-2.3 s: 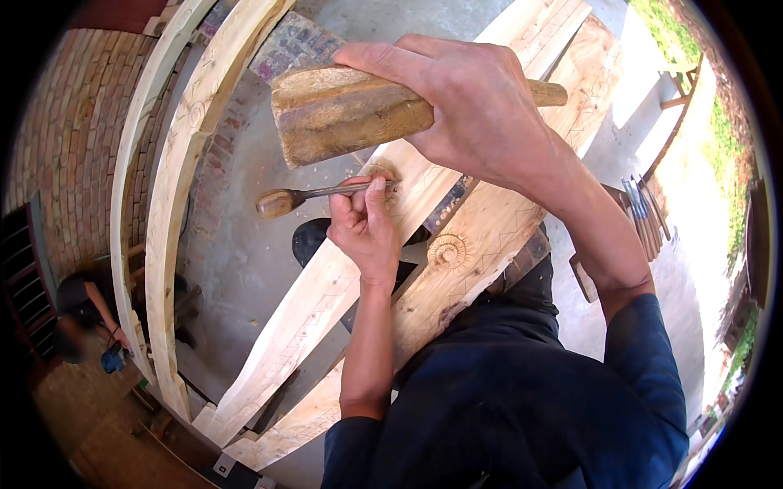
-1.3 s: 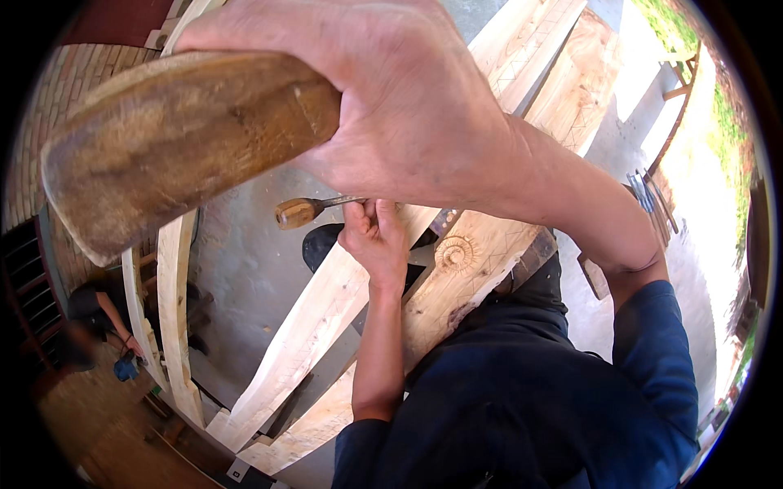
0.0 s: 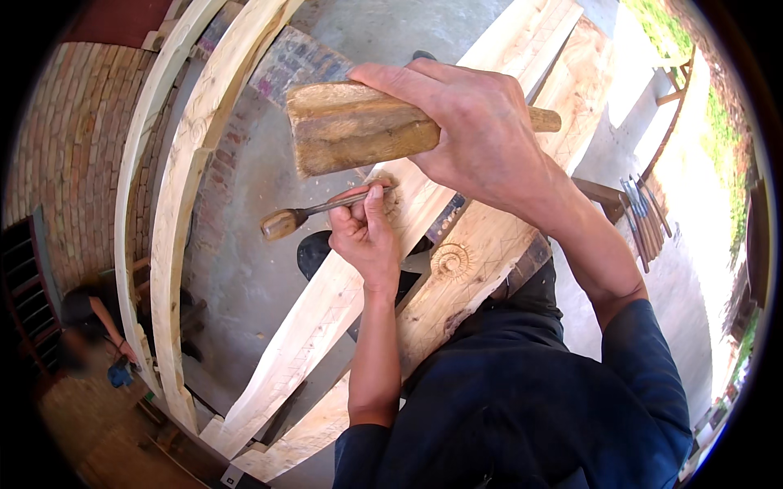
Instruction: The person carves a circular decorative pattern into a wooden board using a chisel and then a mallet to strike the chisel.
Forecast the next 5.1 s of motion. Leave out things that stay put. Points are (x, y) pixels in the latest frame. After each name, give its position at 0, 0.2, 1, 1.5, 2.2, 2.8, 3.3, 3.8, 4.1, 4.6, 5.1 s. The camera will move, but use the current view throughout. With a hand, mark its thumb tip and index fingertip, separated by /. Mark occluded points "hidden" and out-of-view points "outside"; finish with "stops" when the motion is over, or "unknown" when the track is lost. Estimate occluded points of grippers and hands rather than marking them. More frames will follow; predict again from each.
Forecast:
wooden mallet: (398, 125) (393, 127) (293, 161) (252, 201) (378, 142) (375, 144) (290, 196) (315, 159) (344, 156) (350, 162) (347, 164)
chisel with wooden handle: (318, 209) (321, 207) (322, 209) (285, 231) (318, 220) (321, 216) (326, 219) (332, 222) (336, 224) hidden hidden
left hand: (374, 187)/(368, 186) (377, 187)/(370, 187) (383, 195)/(369, 193) (388, 194)/(369, 198) (370, 189)/(362, 190) (369, 185)/(365, 187) (391, 200)/(350, 193) (399, 200)/(340, 190) (376, 192)/(369, 189) (361, 186)/(358, 194) (365, 189)/(361, 191)
right hand: (412, 130)/(363, 77) (409, 127)/(357, 78) (297, 153)/(266, 133) (272, 188)/(248, 175) (399, 138)/(339, 92) (387, 138)/(335, 102) (285, 202)/(249, 183) (301, 205)/(259, 191) (341, 150)/(304, 135) (352, 147)/(314, 130) (347, 155)/(310, 135)

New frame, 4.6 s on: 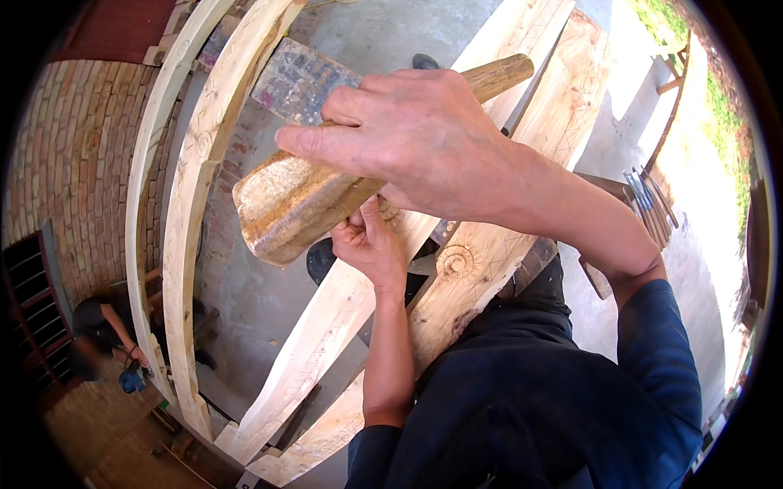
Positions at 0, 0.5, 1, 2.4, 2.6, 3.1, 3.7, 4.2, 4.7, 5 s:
wooden mallet: (350, 171) (346, 173) (271, 191) (361, 163) (358, 165) (341, 173) (274, 190) (378, 154) (387, 160) (387, 159)
chisel with wooden handle: hidden hidden hidden (305, 241) (305, 242) (307, 243) (318, 241) (329, 239) (314, 238) (316, 237)
left hand: (365, 192)/(362, 200) (369, 194)/(365, 196) (402, 209)/(348, 198) (363, 193)/(356, 193) (365, 190)/(358, 192) (362, 192)/(360, 194) (405, 208)/(347, 193) (360, 196)/(353, 200) (355, 195)/(346, 193) (358, 192)/(353, 191)
right hand: (351, 156)/(314, 142) (346, 164)/(310, 147) (278, 213)/(250, 205) (364, 155)/(326, 134) (360, 156)/(325, 137) (342, 159)/(307, 144) (263, 234)/(240, 223) (397, 136)/(343, 114) (408, 148)/(351, 118) (407, 147)/(349, 117)

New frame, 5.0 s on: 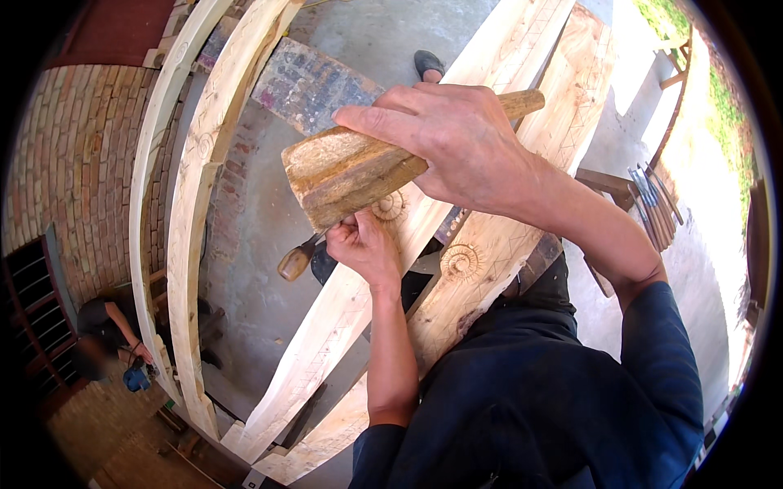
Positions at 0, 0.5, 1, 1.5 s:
wooden mallet: (388, 160) (367, 167) (323, 204) (315, 230)
left hand: (360, 193)/(355, 191) (361, 193)/(352, 190) (389, 209)/(354, 201) (389, 209)/(357, 199)
right hand: (408, 147)/(347, 119) (381, 158)/(331, 133) (311, 246)/(262, 255) (307, 222)/(255, 236)

